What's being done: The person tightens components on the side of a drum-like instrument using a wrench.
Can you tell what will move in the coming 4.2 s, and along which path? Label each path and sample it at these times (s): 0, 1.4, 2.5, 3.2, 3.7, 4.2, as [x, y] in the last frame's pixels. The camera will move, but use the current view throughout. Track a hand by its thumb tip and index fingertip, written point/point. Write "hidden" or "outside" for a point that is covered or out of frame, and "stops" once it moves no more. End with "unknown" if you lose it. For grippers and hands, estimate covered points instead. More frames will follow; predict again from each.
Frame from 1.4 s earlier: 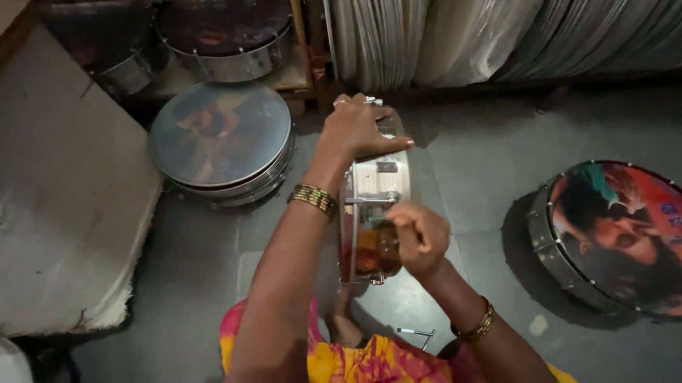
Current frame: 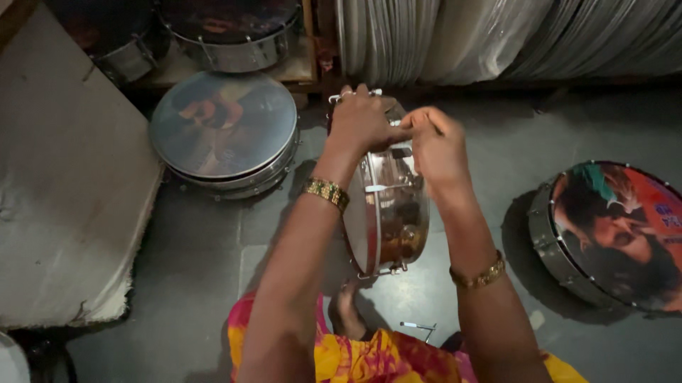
chrome snare drum with white head: [384, 191] [380, 182] [387, 176] [386, 178] [387, 178] [392, 178]
small metal wrench: hidden hidden [466, 167] [467, 163] [454, 169] [452, 172]
left hand: [414, 134]/[390, 104] [413, 126]/[385, 103] [429, 123]/[397, 95] [424, 125]/[392, 90] [430, 125]/[396, 94] [431, 125]/[403, 99]
right hand: [416, 114]/[403, 126] [450, 146]/[437, 173] [493, 140]/[483, 159] [470, 152]/[471, 161] [456, 166]/[468, 174] [458, 180]/[465, 185]

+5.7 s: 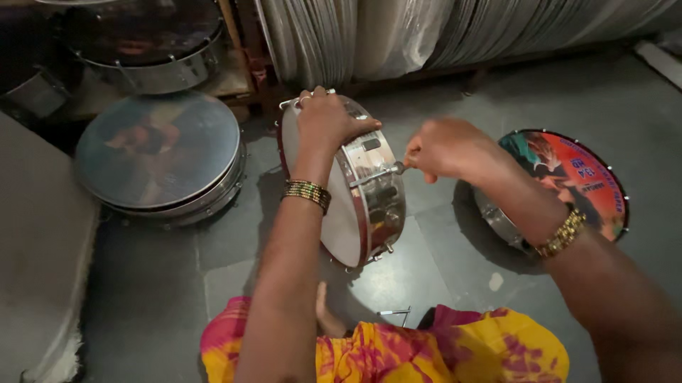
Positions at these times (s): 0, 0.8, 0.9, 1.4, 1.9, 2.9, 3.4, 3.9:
chrome snare drum with white head: [346, 181] [350, 182] [351, 182] [352, 183] [351, 183] [350, 182] [353, 185] [361, 187]
small metal wrench: [408, 164] [398, 161] [395, 160] [397, 173] [400, 187] [401, 162] [394, 168] hidden
left hand: [377, 130]/[340, 113] [379, 131]/[348, 110] [377, 131]/[348, 111] [381, 134]/[352, 108] [376, 130]/[340, 110] [377, 131]/[337, 110] [381, 133]/[343, 112] [389, 145]/[369, 115]
right hand: [410, 159]/[413, 167] [404, 160]/[413, 155] [404, 160]/[409, 156] [398, 168]/[406, 170] [404, 198]/[405, 176] [405, 156]/[409, 161] [398, 158]/[408, 158] [398, 169]/[404, 175]

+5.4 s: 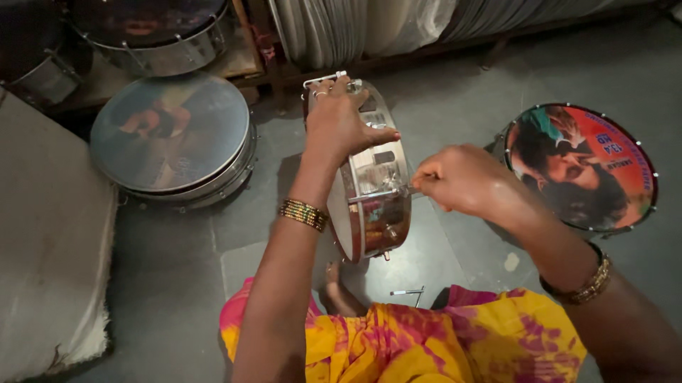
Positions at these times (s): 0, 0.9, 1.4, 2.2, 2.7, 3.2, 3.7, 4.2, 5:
chrome snare drum with white head: [362, 172] [361, 173] [360, 175] [367, 196] [369, 206] [366, 211] [362, 206] [367, 203] [369, 196]
small metal wrench: [418, 189] [403, 212] [464, 231] [431, 234] [454, 258] [428, 256] [422, 252] [415, 249] [413, 247]
left hand: [395, 141]/[364, 95] [391, 142]/[361, 96] [384, 152]/[351, 103] [408, 193]/[383, 138] [407, 190]/[376, 140] [409, 205]/[380, 150] [408, 198]/[375, 148] [397, 192]/[367, 142] [404, 191]/[378, 139]
right hand: [418, 182]/[419, 187] [416, 233]/[412, 217] [451, 243]/[446, 237] [427, 250]/[417, 243] [452, 264]/[451, 248] [429, 253]/[435, 256] [433, 254]/[437, 248] [421, 254]/[430, 263] [433, 279]/[421, 253]

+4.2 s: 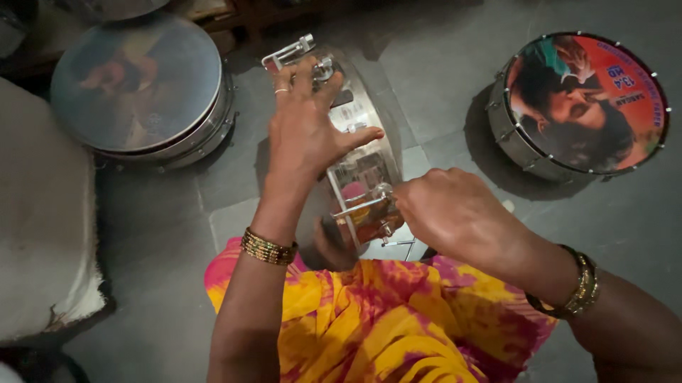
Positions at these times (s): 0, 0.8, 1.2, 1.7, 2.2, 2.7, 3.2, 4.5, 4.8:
chrome snare drum with white head: [343, 149] [344, 141] [343, 134] [346, 139] [342, 145] [337, 149] [338, 146] stops
small metal wrench: [394, 195] [393, 193] [390, 187] [453, 197] [426, 200] [411, 197] hidden [421, 199] [405, 198]
left hand: [375, 135]/[339, 78] [382, 133]/[351, 74] [368, 113]/[330, 55] [378, 122]/[343, 66] [388, 142]/[354, 80] [391, 147]/[354, 82] [390, 145]/[359, 82] [389, 140]/[356, 76] [388, 143]/[355, 77]
right hand: [401, 200]/[411, 209] [414, 225]/[402, 199] [403, 222]/[399, 193] [452, 202]/[445, 199] [442, 208]/[436, 204] [414, 188]/[429, 194] [415, 182]/[425, 185] [416, 198]/[418, 188] [409, 195]/[419, 198]

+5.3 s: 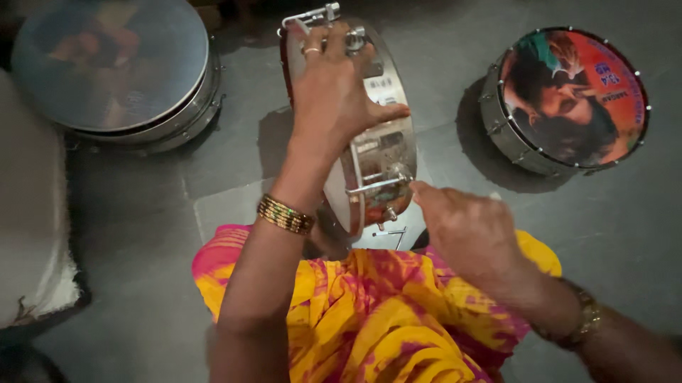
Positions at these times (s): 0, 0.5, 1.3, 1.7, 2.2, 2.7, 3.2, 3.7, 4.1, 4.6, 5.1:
small metal wrench: [412, 183] [428, 200] [417, 185] [410, 186] [423, 209] [425, 189] [414, 180] [439, 190] [428, 189] [411, 181] [430, 199]
left hand: [401, 115]/[369, 53] [403, 100]/[373, 41] [402, 134]/[381, 63] [402, 118]/[377, 53] [400, 112]/[373, 50] [402, 134]/[379, 65] [405, 113]/[377, 51] [401, 109]/[370, 50] [405, 127]/[380, 60] [403, 120]/[378, 56] [405, 107]/[377, 45]
right hand: [422, 202]/[421, 191] [430, 220]/[434, 196] [416, 174]/[419, 180] [422, 207]/[422, 197] [434, 235]/[430, 205] [422, 183]/[426, 185] [425, 204]/[422, 186] [446, 214]/[447, 182] [433, 188]/[426, 182] [421, 189]/[416, 184] [432, 228]/[421, 206]

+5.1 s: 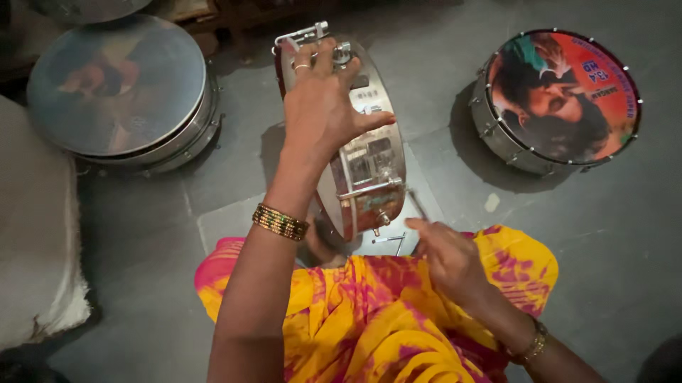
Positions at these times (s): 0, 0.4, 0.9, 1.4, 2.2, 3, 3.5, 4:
small metal wrench: [420, 210] [405, 166] [405, 169] [434, 183] [403, 184] [417, 189] [392, 183] [426, 211]
right hand: [425, 239]/[411, 218] [401, 197]/[394, 175] [402, 198]/[397, 183] [446, 196]/[439, 173] [409, 188]/[405, 189] [421, 192]/[419, 184] [396, 166]/[402, 174] [428, 220]/[428, 211]

